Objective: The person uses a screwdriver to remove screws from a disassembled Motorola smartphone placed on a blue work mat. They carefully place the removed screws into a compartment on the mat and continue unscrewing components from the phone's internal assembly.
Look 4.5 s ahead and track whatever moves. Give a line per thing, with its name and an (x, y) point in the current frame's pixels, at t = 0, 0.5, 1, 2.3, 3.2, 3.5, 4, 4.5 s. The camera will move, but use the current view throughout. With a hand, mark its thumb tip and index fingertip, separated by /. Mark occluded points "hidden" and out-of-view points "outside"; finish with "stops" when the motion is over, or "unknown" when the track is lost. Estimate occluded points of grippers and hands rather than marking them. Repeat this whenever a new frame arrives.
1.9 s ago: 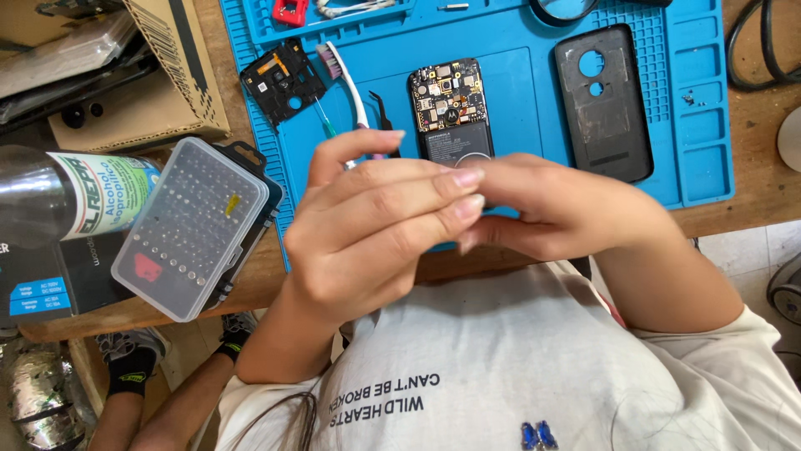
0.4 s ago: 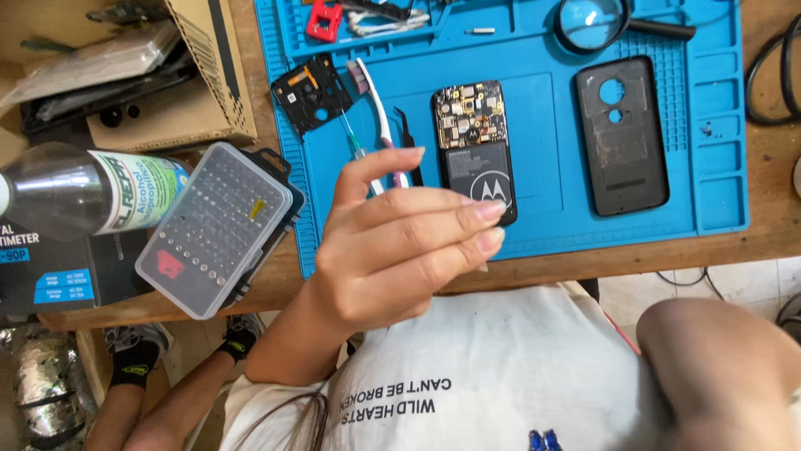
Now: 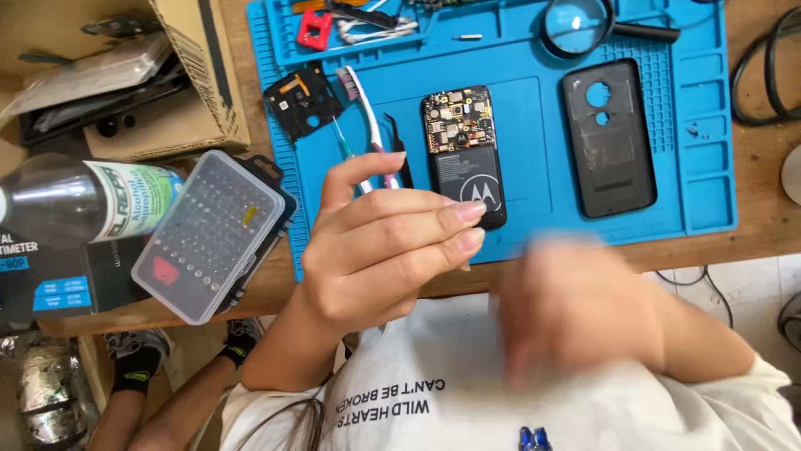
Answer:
red and black precision screwdriver: hidden hidden hidden hidden (559, 166) (539, 170) stops
left hand: (463, 243)/(478, 243) (478, 262)/(502, 265) (459, 252)/(488, 247) (470, 255)/(501, 233) (475, 230)/(491, 208) (479, 232)/(491, 213) (487, 250)/(447, 167) (480, 232)/(452, 174)
right hand: (537, 365)/(516, 346) (462, 250)/(478, 237) (457, 276)/(439, 265) (463, 245)/(478, 233) (550, 192)/(535, 167) (546, 191)/(512, 171) (542, 187)/(513, 163) (545, 197)/(513, 169)

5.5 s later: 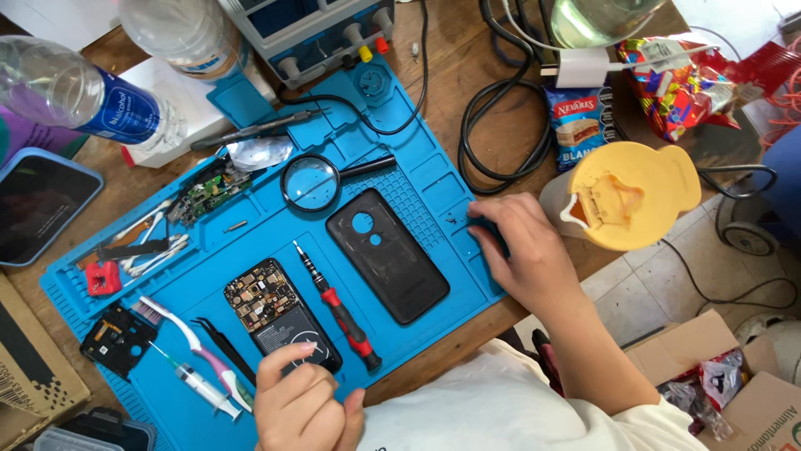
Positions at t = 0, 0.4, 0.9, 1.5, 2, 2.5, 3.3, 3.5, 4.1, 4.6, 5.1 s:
left hand: (361, 386)/(335, 420) (357, 375)/(328, 412) (360, 378)/(325, 415) (363, 378)/(326, 413) (358, 387)/(318, 425) (351, 365)/(329, 378) (333, 370)/(325, 363) stops
right hand: (473, 227)/(471, 210) (472, 219)/(458, 209) (472, 213)/(456, 214) (476, 216)/(457, 214) (473, 210)/(457, 209) (445, 247)/(444, 245) (475, 207)/(474, 202) (477, 208)/(469, 204) (453, 217)/(439, 203) (456, 220)/(446, 208) (458, 221)/(458, 204)

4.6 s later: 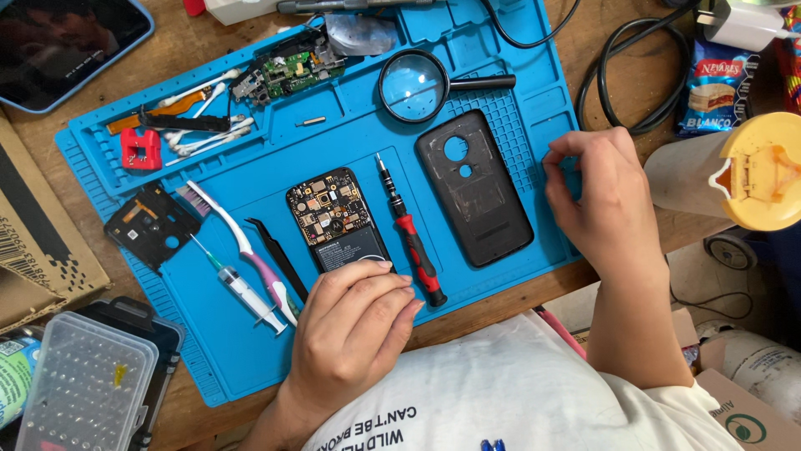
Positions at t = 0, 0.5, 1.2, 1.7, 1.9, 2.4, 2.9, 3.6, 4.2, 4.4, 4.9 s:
red and black precision screwdriver: (409, 229) (409, 229) (409, 229) (409, 229) (409, 229) (409, 229) (409, 229) (526, 283) (522, 319) (528, 316) (520, 317)
left hand: (421, 303)/(412, 291) (420, 303)/(413, 291) (421, 303)/(413, 293) (407, 300)/(414, 277) (394, 314)/(397, 291) (345, 335)/(354, 318) (315, 348)/(330, 347) (339, 341)/(347, 340) (339, 336)/(344, 332) stops
right hand: (558, 170)/(558, 153) (559, 171)/(573, 151) (587, 160)/(597, 166) (457, 265)/(490, 299) (424, 294)/(463, 316) (377, 324)/(419, 349) (434, 293)/(413, 297) (567, 307)/(577, 282) (593, 361)/(563, 300) (601, 357)/(559, 286) (594, 355)/(561, 293)

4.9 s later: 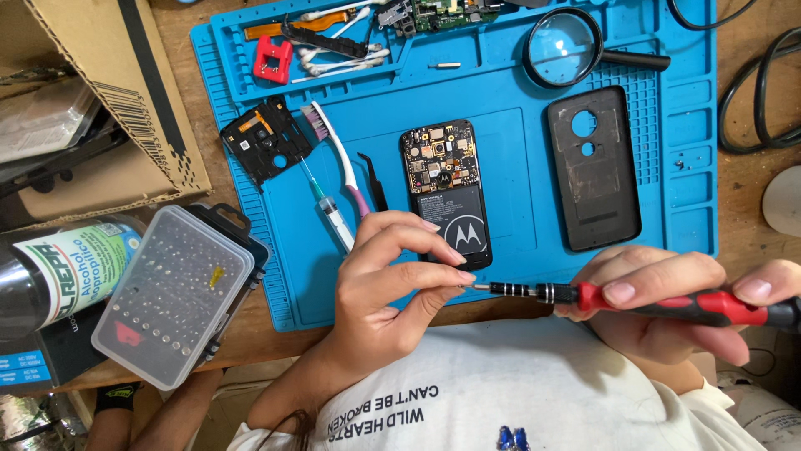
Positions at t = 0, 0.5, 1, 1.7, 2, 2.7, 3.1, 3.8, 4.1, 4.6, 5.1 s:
red and black precision screwdriver: (645, 302) (645, 302) (652, 300) (646, 296) (646, 292) (646, 286) (659, 257) (595, 158) (618, 198) (597, 205) (594, 207)
tiny metal screw: (464, 286) (464, 285) (470, 282) (472, 279) (475, 279) (477, 269) (496, 225) (470, 154) (483, 181) (475, 179) (475, 181)
left hand: (462, 279)/(469, 279) (464, 278)/(470, 278) (460, 276)/(466, 277) (460, 273)/(469, 275) (460, 276)/(471, 279) (457, 268)/(473, 259) (457, 243)/(456, 203) (461, 251)/(447, 183) (456, 245)/(439, 184) (472, 278)/(412, 303) (475, 287)/(415, 307)
right hand: (739, 352)/(710, 283) (737, 354)/(667, 281) (744, 354)/(700, 278) (747, 350)/(721, 278) (737, 344)/(726, 271) (694, 320)/(736, 264) (709, 298)/(765, 240) (583, 186)/(639, 125) (635, 198)/(571, 178) (612, 206)/(559, 191) (586, 223)/(557, 187)

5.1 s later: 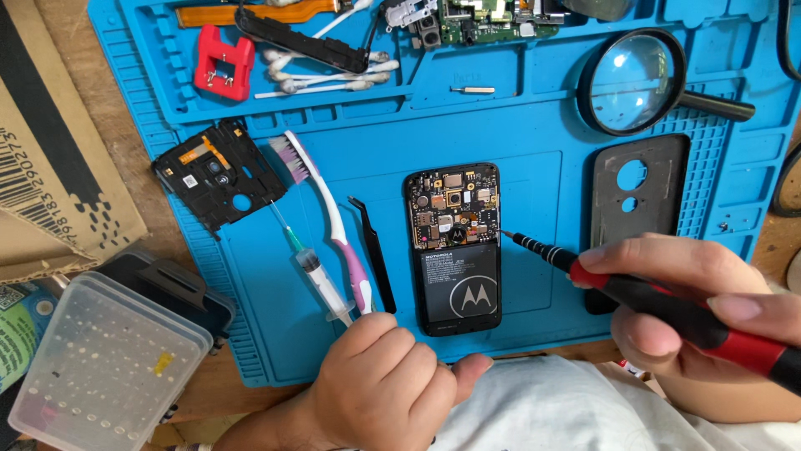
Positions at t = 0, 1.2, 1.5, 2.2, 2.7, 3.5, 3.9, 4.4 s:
red and black precision screwdriver: (651, 302) (647, 301) (636, 316) (631, 316) (628, 289) (748, 373) (743, 363) (718, 342)
left hand: (491, 369)/(421, 393) (495, 368)/(424, 394) (497, 369)/(427, 392) (498, 364)/(424, 394) (475, 441)/(455, 401) outside/(786, 444) outside/(800, 444) (704, 449)/(765, 429)
right hand: (633, 310)/(604, 263) (623, 321)/(599, 252) (608, 345)/(582, 263) (592, 361)/(600, 266) (538, 306)/(590, 258) (617, 291)/(625, 277) (608, 296)/(650, 310) (581, 282)/(628, 273)

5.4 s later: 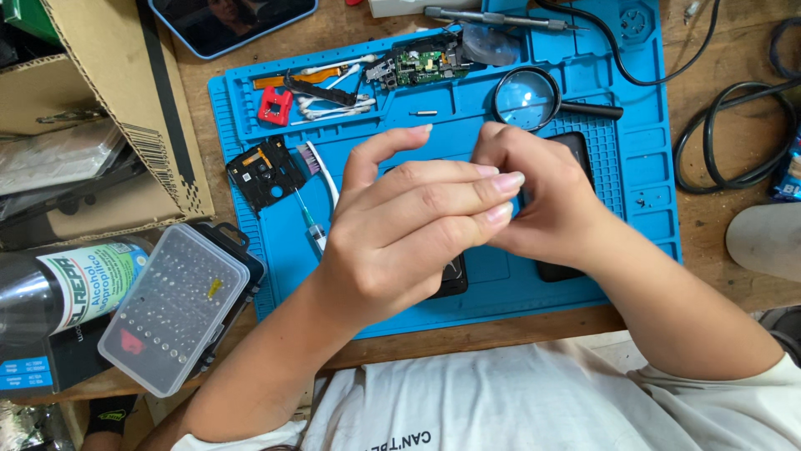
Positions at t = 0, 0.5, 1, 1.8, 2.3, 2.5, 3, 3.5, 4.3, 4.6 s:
red and black precision screwdriver: (518, 202) (524, 207) (525, 210) outside outside stops
left hand: (472, 207)/(505, 217) (477, 212)/(507, 223) (486, 213)/(504, 223) (652, 182)/(641, 184) (648, 189)/(636, 201) (646, 187)/(639, 197) (646, 181)/(645, 194) (649, 179)/(643, 195) (697, 182)/(679, 192) (697, 175)/(675, 189)
right hand: (462, 211)/(481, 187) (468, 203)/(496, 190) (478, 201)/(510, 213) outside outside outside outside stops

